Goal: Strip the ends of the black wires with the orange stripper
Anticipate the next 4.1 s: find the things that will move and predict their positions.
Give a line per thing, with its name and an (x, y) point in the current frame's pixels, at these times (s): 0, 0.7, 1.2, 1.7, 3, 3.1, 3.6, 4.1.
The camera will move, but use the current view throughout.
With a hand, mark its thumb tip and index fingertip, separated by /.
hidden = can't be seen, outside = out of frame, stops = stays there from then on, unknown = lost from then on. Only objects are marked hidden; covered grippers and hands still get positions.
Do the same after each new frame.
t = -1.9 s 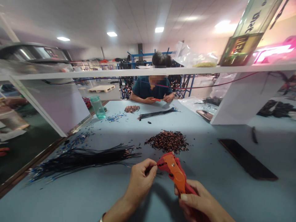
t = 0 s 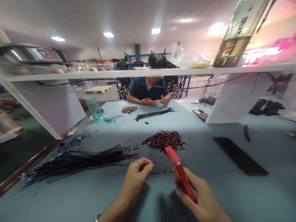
orange and red wire stripper: (181, 173) (179, 176) (178, 181) (179, 181) (186, 170) (187, 171) (168, 183) (169, 179)
left hand: (154, 164)/(153, 170) (153, 163)/(154, 167) (156, 166)/(157, 170) (156, 167)/(157, 171) (153, 163)/(153, 168) (155, 164)/(155, 170) (166, 173)/(162, 177) (167, 175)/(167, 177)
right hand: (176, 189)/(173, 181) (187, 197)/(173, 184) (186, 206)/(171, 193) (184, 203)/(174, 195) (186, 187)/(177, 178) (180, 189)/(175, 180) (173, 190)/(165, 172) (174, 188)/(165, 169)

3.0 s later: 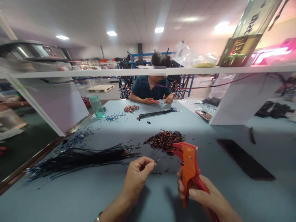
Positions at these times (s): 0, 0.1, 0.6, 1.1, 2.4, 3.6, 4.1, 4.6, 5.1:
orange and red wire stripper: (190, 171) (190, 172) (170, 184) (172, 179) (183, 174) (180, 178) (180, 178) (178, 181) (180, 181)
left hand: (156, 162)/(155, 168) (157, 164)/(157, 169) (169, 174)/(165, 177) (170, 176)/(170, 178) (155, 162)/(155, 163) (154, 161)/(152, 166) (154, 162)/(155, 168) (157, 163)/(157, 170) (157, 164)/(158, 172)
right hand: (190, 189)/(180, 179) (183, 190)/(178, 180) (175, 191)/(167, 172) (176, 189)/(167, 170) (190, 185)/(173, 173) (184, 172)/(167, 180) (185, 172)/(167, 182) (184, 175)/(168, 185) (186, 177)/(171, 192)

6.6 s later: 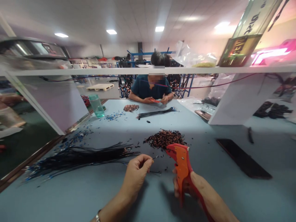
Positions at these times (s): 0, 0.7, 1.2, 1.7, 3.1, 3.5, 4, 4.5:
orange and red wire stripper: (183, 172) (172, 185) (173, 183) (169, 176) (177, 178) (177, 179) (178, 179) (179, 179)
left hand: (153, 159)/(152, 164) (166, 174)/(164, 177) (173, 179)/(171, 180) (164, 167)/(161, 176) (156, 164)/(157, 169) stops
right hand: (189, 171)/(174, 178) (173, 199)/(170, 171) (172, 194)/(170, 172) (171, 182)/(167, 173) (184, 173)/(167, 183) (183, 173)/(167, 185) (183, 175)/(170, 189) (184, 175)/(173, 191)

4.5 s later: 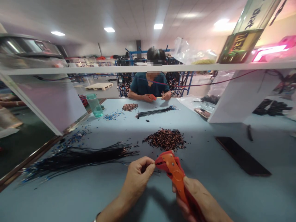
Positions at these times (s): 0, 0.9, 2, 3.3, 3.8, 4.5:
orange and red wire stripper: (179, 179) (178, 179) (171, 180) (178, 176) (176, 178) (177, 180)
left hand: (156, 164)/(156, 170) (158, 164)/(158, 169) (173, 178)/(169, 184) (154, 161)/(155, 165) (156, 162)/(156, 167) (156, 163)/(157, 168)
right hand: (183, 174)/(172, 191) (180, 193)/(171, 175) (169, 188)/(168, 171) (184, 172)/(168, 181) (182, 175)/(167, 184) (183, 176)/(169, 188)

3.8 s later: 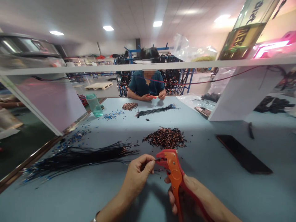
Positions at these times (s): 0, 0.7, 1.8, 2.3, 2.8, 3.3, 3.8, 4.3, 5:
orange and red wire stripper: (176, 177) (177, 178) (179, 176) (185, 168) (181, 174) (172, 183) (172, 181) (170, 178) (170, 177)
left hand: (155, 161)/(156, 166) (155, 162)/(157, 167) (157, 161)/(157, 167) (151, 158)/(150, 161) (156, 161)/(155, 165) (161, 164)/(159, 168) (169, 176)/(169, 177) (171, 174)/(171, 175) (168, 173)/(163, 179)
right hand: (183, 174)/(167, 183) (183, 175)/(169, 187) (183, 171)/(174, 187) (188, 164)/(177, 177) (183, 185)/(175, 187) (171, 192)/(169, 170) (171, 189)/(169, 169) (169, 186)/(168, 167) (171, 185)/(168, 175)

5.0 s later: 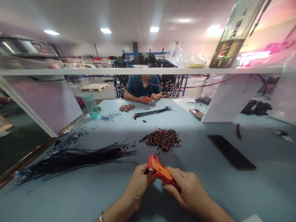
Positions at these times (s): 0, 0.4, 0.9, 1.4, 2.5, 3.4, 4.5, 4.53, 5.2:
orange and red wire stripper: (166, 175) (173, 166) (176, 169) (174, 174) (173, 176) (175, 175) (175, 174) (175, 174) (179, 167)
thin black wire: hidden (154, 163) (150, 158) (151, 160) (151, 161) (152, 161) (152, 162) (152, 161) (149, 158)
left hand: (164, 170)/(160, 177) (157, 163)/(156, 165) (153, 158)/(151, 162) (154, 159)/(153, 165) (154, 160)/(154, 166) (155, 161)/(155, 166) (154, 161)/(154, 167) (154, 162)/(154, 167) (151, 158)/(150, 163)
right hand: (167, 183)/(164, 173) (172, 173)/(170, 178) (182, 166)/(167, 174) (179, 172)/(165, 181) (179, 174)/(165, 182) (178, 175)/(168, 185) (176, 175)/(172, 188) (176, 175)/(171, 188) (184, 165)/(172, 175)

